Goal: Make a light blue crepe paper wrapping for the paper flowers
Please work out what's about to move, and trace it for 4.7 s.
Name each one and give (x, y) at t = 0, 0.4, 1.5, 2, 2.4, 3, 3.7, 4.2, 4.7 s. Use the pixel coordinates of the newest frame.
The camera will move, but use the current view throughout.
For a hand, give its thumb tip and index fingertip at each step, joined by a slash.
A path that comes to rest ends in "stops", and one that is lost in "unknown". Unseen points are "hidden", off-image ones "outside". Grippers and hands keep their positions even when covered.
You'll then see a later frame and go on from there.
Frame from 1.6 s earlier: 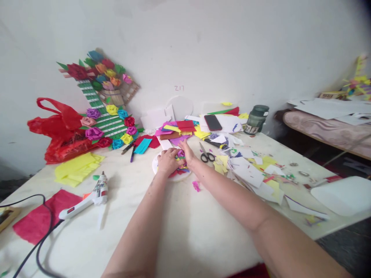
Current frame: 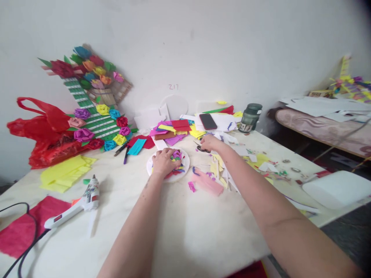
pile of white and yellow paper scraps: hidden (245, 165) (250, 163) (253, 158) (257, 160) (251, 157) (259, 156) (259, 155) (253, 153)
small pink paper scrap: (192, 187) (192, 187) (212, 161) (216, 158) (218, 157) (218, 157) (216, 158) hidden hidden

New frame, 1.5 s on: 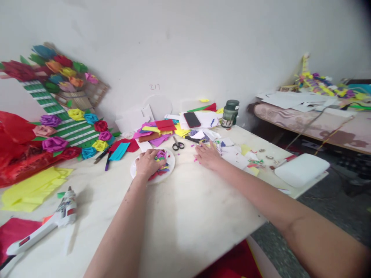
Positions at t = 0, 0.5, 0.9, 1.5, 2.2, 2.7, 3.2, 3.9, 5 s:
black-handled scissors: (177, 144) (177, 144) (177, 144) (177, 144) (177, 144) (177, 144) (177, 144) (165, 145) (168, 143)
pile of white and yellow paper scraps: (231, 156) (233, 151) (235, 152) (231, 150) (237, 149) (237, 147) (233, 147) stops
right hand: (196, 155)/(194, 149) (201, 152)/(198, 148) (220, 178)/(212, 165) (228, 168)/(225, 153) (201, 154)/(198, 145) (201, 150)/(202, 148) (186, 146)/(187, 146) (170, 144)/(167, 143) (194, 148)/(200, 144)

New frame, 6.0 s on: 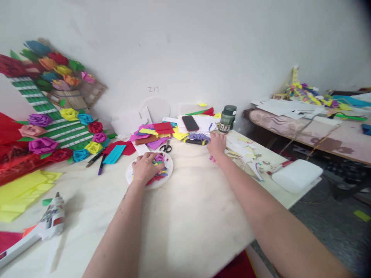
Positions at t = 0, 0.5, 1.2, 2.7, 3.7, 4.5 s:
pile of white and yellow paper scraps: (238, 151) (239, 154) (246, 154) (241, 146) stops
black and yellow utility knife: (196, 141) (196, 141) (196, 141) (187, 143) stops
right hand: (211, 141)/(210, 136) (206, 148)/(204, 149) (216, 146)/(212, 145) (192, 141)/(193, 137) (196, 145)/(191, 145) (208, 142)/(209, 141)

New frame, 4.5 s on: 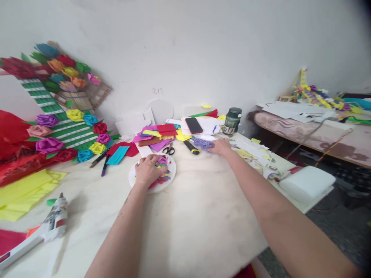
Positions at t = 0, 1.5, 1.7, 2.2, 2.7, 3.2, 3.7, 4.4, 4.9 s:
bundle of purple yarn: (202, 144) (204, 136) (202, 140) (204, 136) (200, 140) (197, 144) (195, 146) stops
right hand: (212, 146)/(213, 145) (215, 122)/(216, 127) (211, 128)/(214, 128) (219, 123)/(220, 125) unknown

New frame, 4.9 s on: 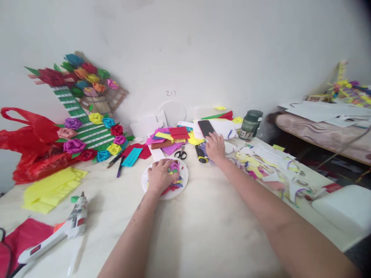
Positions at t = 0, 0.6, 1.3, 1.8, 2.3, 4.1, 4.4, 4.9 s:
black smartphone: (206, 128) (206, 128) (206, 128) (206, 128) (206, 128) (172, 132) (171, 134) (174, 135)
right hand: (206, 144)/(204, 138) (170, 157)/(167, 164) (170, 159)/(167, 162) (185, 148)/(183, 148) (204, 136)/(214, 128) (174, 138)/(180, 128) (172, 142)/(177, 134) (220, 135)/(231, 133)

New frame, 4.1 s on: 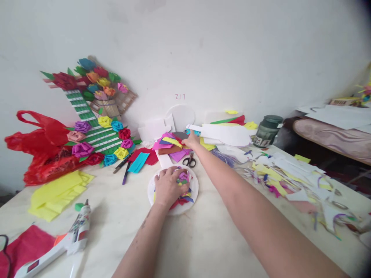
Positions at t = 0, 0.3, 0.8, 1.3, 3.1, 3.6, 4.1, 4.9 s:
white paddle-shaped cutout: (230, 134) (230, 134) (232, 134) (232, 132) (231, 129) (227, 119) (244, 102) (231, 94)
right hand: (183, 143)/(190, 132) (181, 147)/(187, 139) (234, 142)/(246, 140) (237, 134)/(237, 132) (231, 136)/(232, 136) (239, 109)/(233, 112) (259, 89)/(252, 96) (247, 90)/(245, 95)

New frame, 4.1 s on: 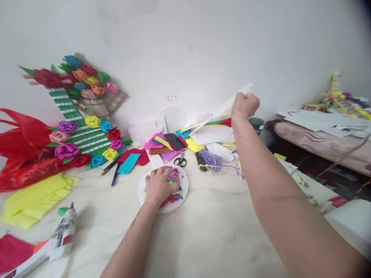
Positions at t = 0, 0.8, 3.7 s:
white paddle-shaped cutout: (227, 106) (215, 99) (171, 137)
right hand: (242, 95)/(236, 101) (231, 95)/(229, 100) (214, 129)/(213, 131)

